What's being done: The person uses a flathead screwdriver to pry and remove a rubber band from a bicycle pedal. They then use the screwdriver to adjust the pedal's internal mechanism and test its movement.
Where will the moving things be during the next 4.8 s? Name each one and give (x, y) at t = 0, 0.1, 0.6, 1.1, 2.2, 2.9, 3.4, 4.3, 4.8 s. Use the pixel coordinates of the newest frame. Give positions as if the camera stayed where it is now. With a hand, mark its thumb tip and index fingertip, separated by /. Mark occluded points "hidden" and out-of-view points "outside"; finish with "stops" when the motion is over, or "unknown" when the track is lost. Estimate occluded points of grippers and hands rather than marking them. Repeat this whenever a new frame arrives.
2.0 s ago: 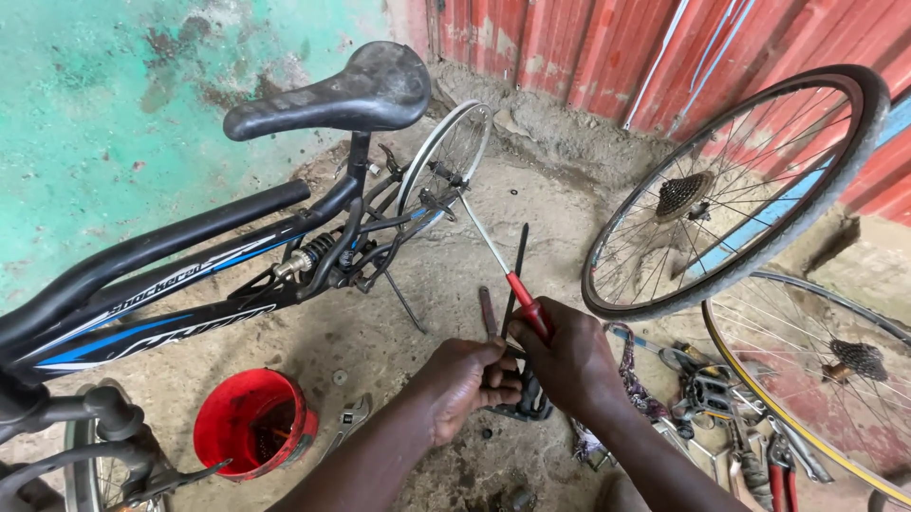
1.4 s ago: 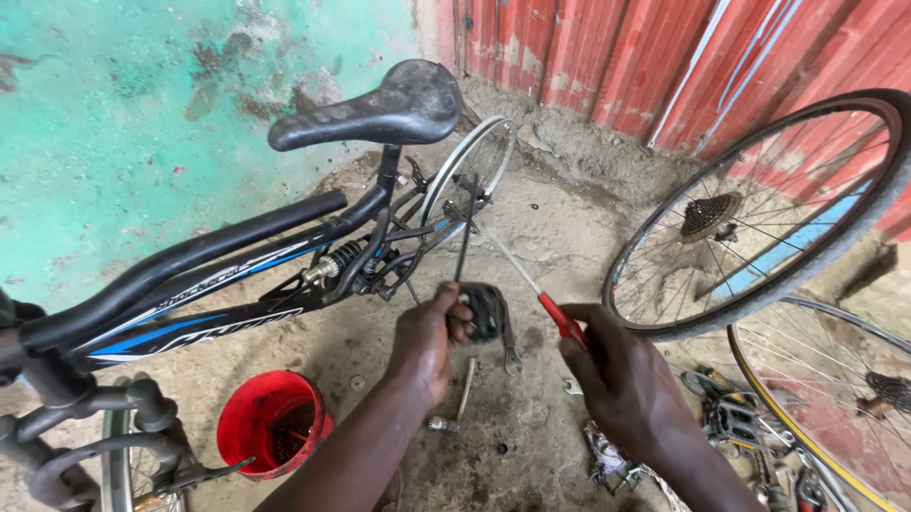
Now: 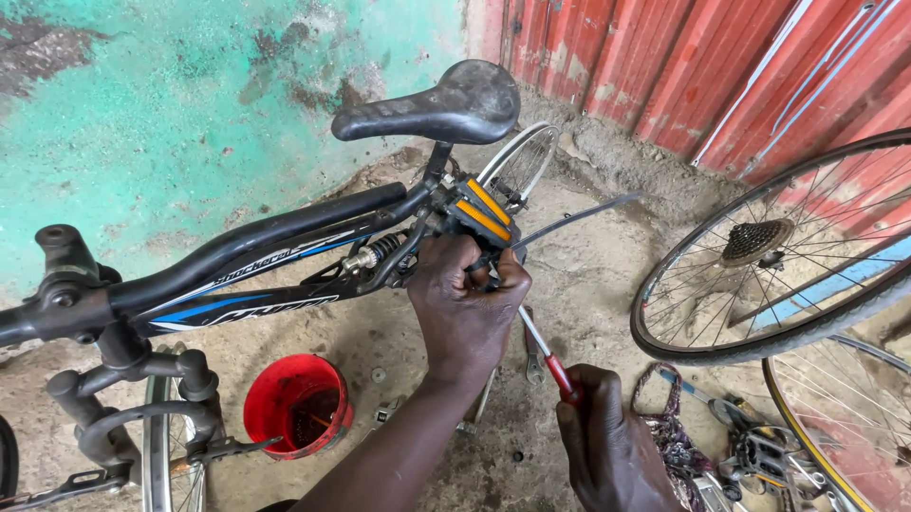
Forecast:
red-handled flathead screwdriver: (548, 357) (547, 357) (546, 365) (548, 365) (549, 366) (544, 373) (560, 375) (568, 390) (563, 473)
black pedal with orange reflectors: (477, 220) (476, 221) (482, 224) (484, 227) (489, 229) (490, 232) (503, 237) (515, 317) (521, 420)
black pedal with orange reflectors: (491, 206) (491, 206) (496, 210) (500, 214) (505, 217) (505, 222) (524, 231) (529, 311) hidden
black rubber band strip: (569, 219) (570, 220) (571, 235) (571, 237) (565, 225) (561, 244) (584, 255) (579, 320) (568, 420)
left hand: (508, 263)/(495, 270) (508, 263)/(494, 273) (511, 267)/(497, 277) (509, 269)/(496, 269) (516, 266)/(498, 284) (505, 268)/(496, 272) (519, 272)/(517, 267) (506, 340)/(514, 331) (518, 422)/(520, 415)
right hand: (561, 409)/(569, 386) (558, 407)/(566, 386) (560, 401)/(542, 409) (566, 402)/(547, 434) (558, 401)/(551, 411) (561, 409)/(544, 442) (584, 404)/(563, 442) (587, 409)/(584, 453) (576, 492)/outside

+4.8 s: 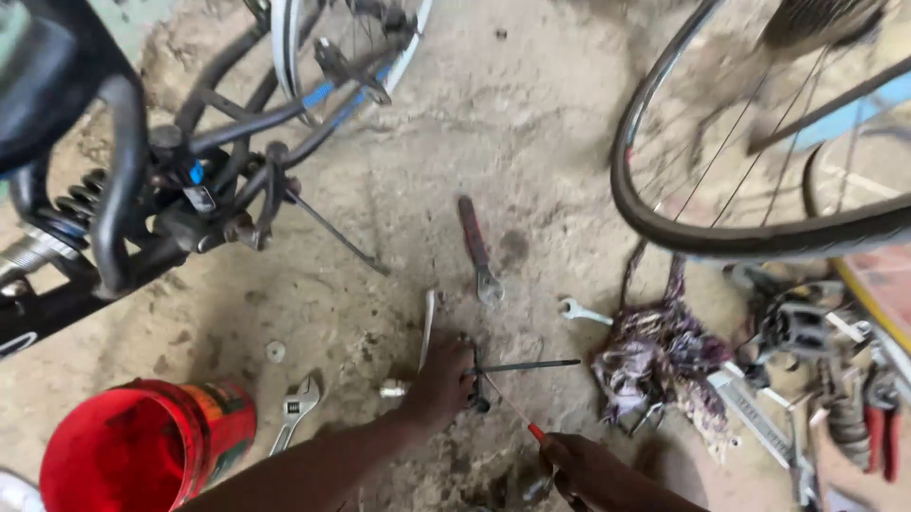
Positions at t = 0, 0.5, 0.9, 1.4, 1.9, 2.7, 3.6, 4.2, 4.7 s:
red-handled flathead screwdriver: (531, 425) (525, 423) (528, 428) (524, 432) (523, 434) (519, 438) (523, 437) (522, 440) (555, 378)
black pedal with orange reflectors: (471, 378) (472, 385) (471, 394) (467, 398) (469, 401) (465, 394) (472, 377) (482, 390) (500, 407)
black pedal with orange reflectors: hidden hidden hidden hidden hidden hidden (482, 368) (493, 381) (515, 401)
black rubber band strip: (527, 366) (515, 366) (518, 373) (513, 382) (515, 387) (507, 401) (495, 376) (481, 373) (511, 393)
left hand: (468, 382)/(468, 373) (464, 394)/(474, 376) (469, 398)/(481, 386) (470, 401)/(464, 380) (472, 399)/(469, 401) (462, 399)/(461, 389) (473, 394)/(475, 388) (474, 392)/(477, 386) (496, 406)/(497, 398)
right hand: (549, 445)/(549, 477) (541, 438)/(540, 471) (541, 441)/(542, 476) (538, 444)/(543, 479) (538, 448)/(541, 480) (536, 452)/(535, 489) (537, 452)/(530, 488) (536, 460)/(535, 486) (547, 424)/(558, 387)

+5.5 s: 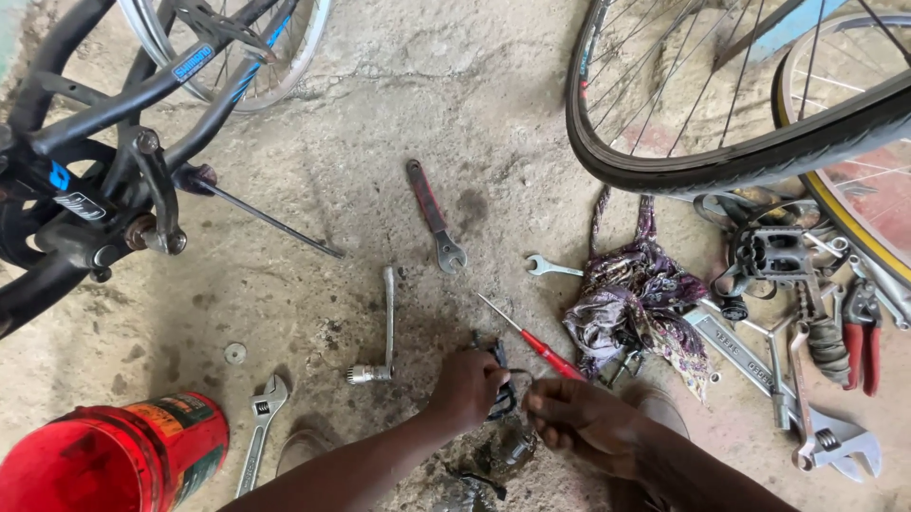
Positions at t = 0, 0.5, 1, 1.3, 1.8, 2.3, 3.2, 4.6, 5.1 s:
black pedal with orange reflectors: (495, 387) (501, 376) (499, 380) (499, 384) (499, 379) (493, 380) (484, 386) (495, 418) (485, 413)
black rubber band strip: (518, 374) (521, 344) (513, 353) (511, 354) (515, 341) (512, 347) (496, 374) (488, 398) (483, 396)
left hand: (504, 374)/(500, 391) (503, 369)/(506, 377) (503, 364)/(505, 381) (505, 367)/(505, 382) (495, 362)/(502, 365) (494, 370)/(488, 383) (481, 385)/(476, 389) (482, 418)/(475, 421) (479, 411)/(469, 419)
right hand: (534, 401)/(534, 408) (520, 361)/(527, 361) (513, 366)/(517, 367) (511, 369)/(514, 368) (511, 356)/(519, 356) (505, 370)/(512, 370) (483, 390)/(495, 381) (495, 412)/(513, 417) (487, 413)/(494, 414)

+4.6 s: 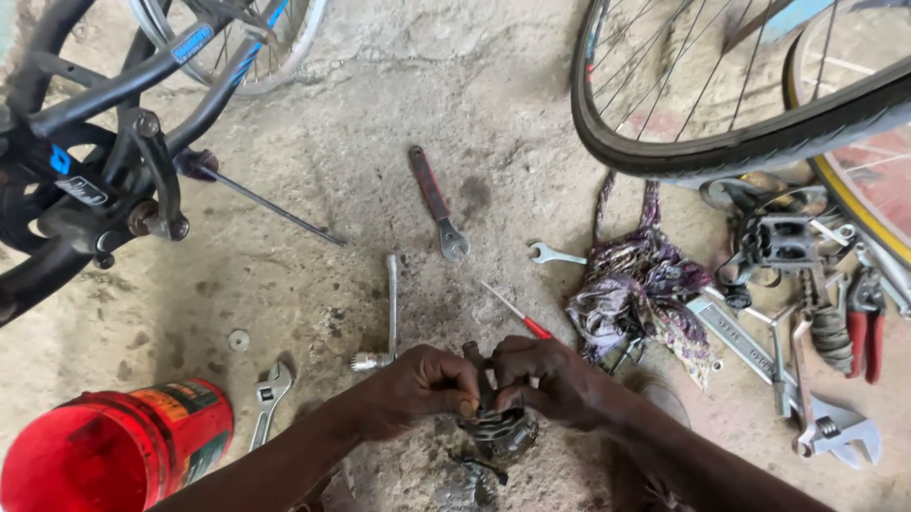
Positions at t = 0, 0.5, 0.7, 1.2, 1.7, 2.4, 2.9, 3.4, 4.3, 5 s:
black pedal with orange reflectors: (491, 408) (481, 403) (481, 396) (468, 391) (489, 361) (487, 347) (460, 355) (386, 323) (476, 367) (497, 338)
black pedal with orange reflectors: hidden hidden hidden hidden (493, 341) (492, 326) (485, 340) (408, 301) (509, 339) (513, 328)
black rubber band strip: (484, 387) (479, 385) (478, 386) (476, 381) hidden hidden hidden hidden (697, 224) (697, 224)
left hand: (478, 408)/(471, 411) (475, 401)/(465, 409) (470, 394)/(465, 400) (475, 389)/(467, 396) (452, 359)/(450, 367) (498, 332)/(478, 325) (466, 343)/(486, 336) (387, 303)/(406, 289) (477, 375)/(487, 318) (503, 354)/(507, 280)
right hand: (491, 402)/(509, 406) (483, 403)/(490, 403) (484, 395)/(490, 398) (484, 402)/(490, 381) (522, 366)/(518, 362) (499, 347)/(512, 331) (495, 367)/(493, 354) (619, 280)/(610, 282) (501, 348)/(505, 316) (510, 340)/(512, 335)

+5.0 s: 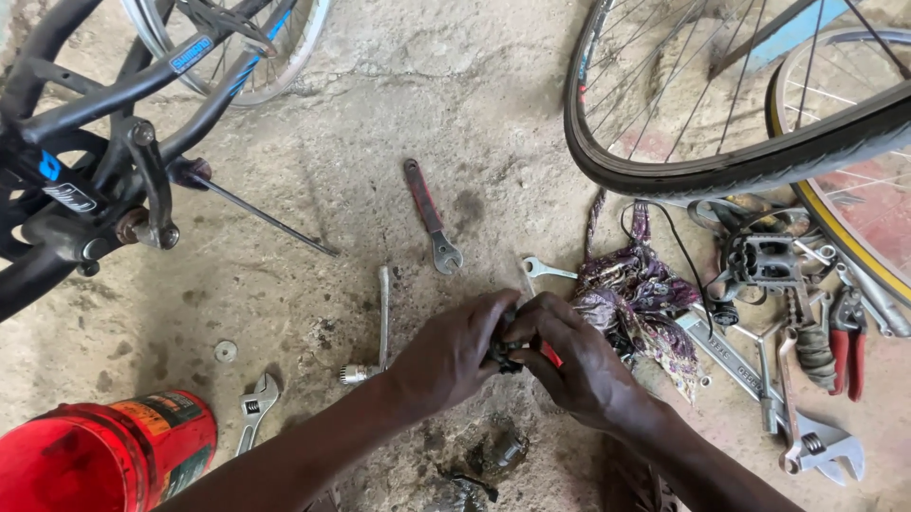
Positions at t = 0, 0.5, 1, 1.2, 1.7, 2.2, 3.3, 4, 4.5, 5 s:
red-handled flathead screwdriver: (545, 346) (545, 346) (545, 346) (545, 346) (545, 346) (559, 329) hidden hidden (595, 330) (595, 330)
black pedal with orange reflectors: (498, 348) (495, 333) (508, 331) (513, 327) (469, 420) (343, 427) hidden (341, 459) (369, 458) (395, 441)
black pedal with orange reflectors: (512, 338) (577, 270) stops
pedal wrench with worn red handle: (430, 216) (430, 216) (430, 216) (430, 216) (430, 216) (430, 216) (430, 216) (412, 201) (514, 200) (514, 200)
purple patterned rag: (636, 299) (636, 299) (636, 299) (636, 299) (636, 299) (625, 260) (650, 307) stops
small silver open-end spanner: (549, 270) (549, 270) (549, 270) (549, 270) (549, 270) (549, 270) (551, 261) (594, 237) stops
silver L-shaped socket wrench: (384, 329) (384, 329) (384, 329) (384, 329) (384, 329) (384, 329) (250, 340) (262, 350) stops
left hand: (504, 364)/(510, 291) (505, 352)/(507, 300) (523, 357)/(515, 313) (530, 353)/(519, 312) (443, 423)/(443, 404) (305, 423)/(317, 406) (253, 401)/(256, 382) (341, 415)/(346, 413) (373, 417)/(378, 420) (375, 411)/(390, 413)
right hand: (512, 350)/(513, 345) (545, 345)/(550, 370) (519, 396)/(539, 346) (522, 395)/(539, 341) (493, 416)/(496, 375) (550, 314)/(561, 269) (536, 316)/(547, 268) (449, 298)/(428, 246) (450, 381)/(426, 363) (528, 270)/(520, 255)

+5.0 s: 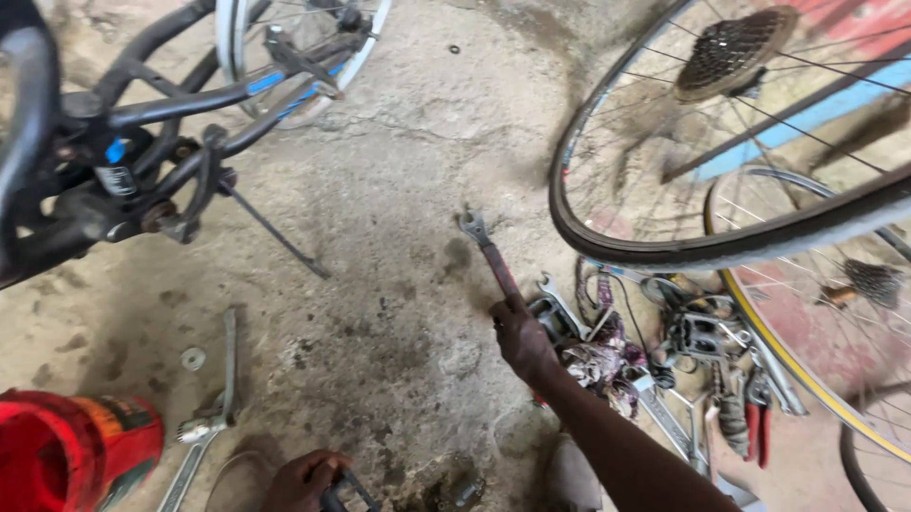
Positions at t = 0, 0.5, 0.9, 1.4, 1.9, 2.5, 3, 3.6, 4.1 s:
black pedal with orange reflectors: (346, 496) (408, 424) (404, 441) (384, 438) (377, 462) (379, 467) (383, 473) (353, 472) outside
purple patterned rag: (605, 358) (605, 358) (605, 358) (605, 358) (605, 358) (597, 377) (635, 329) (616, 316) (616, 316)
left hand: (329, 462)/(344, 466) (366, 409)/(379, 401) (353, 426)/(365, 425) (343, 435)/(353, 423) (346, 439)/(354, 437) (352, 433)/(359, 438) (358, 442)/(361, 449) (315, 443)/(328, 442) (219, 462)/(239, 468)
right hand: (499, 330)/(493, 315) (433, 438)/(426, 426) (427, 461)/(430, 439) (563, 318)/(563, 322) (555, 351)/(573, 336) (573, 370)/(615, 352) (647, 323)/(649, 326) (587, 368)/(607, 349) (590, 382)/(595, 367)

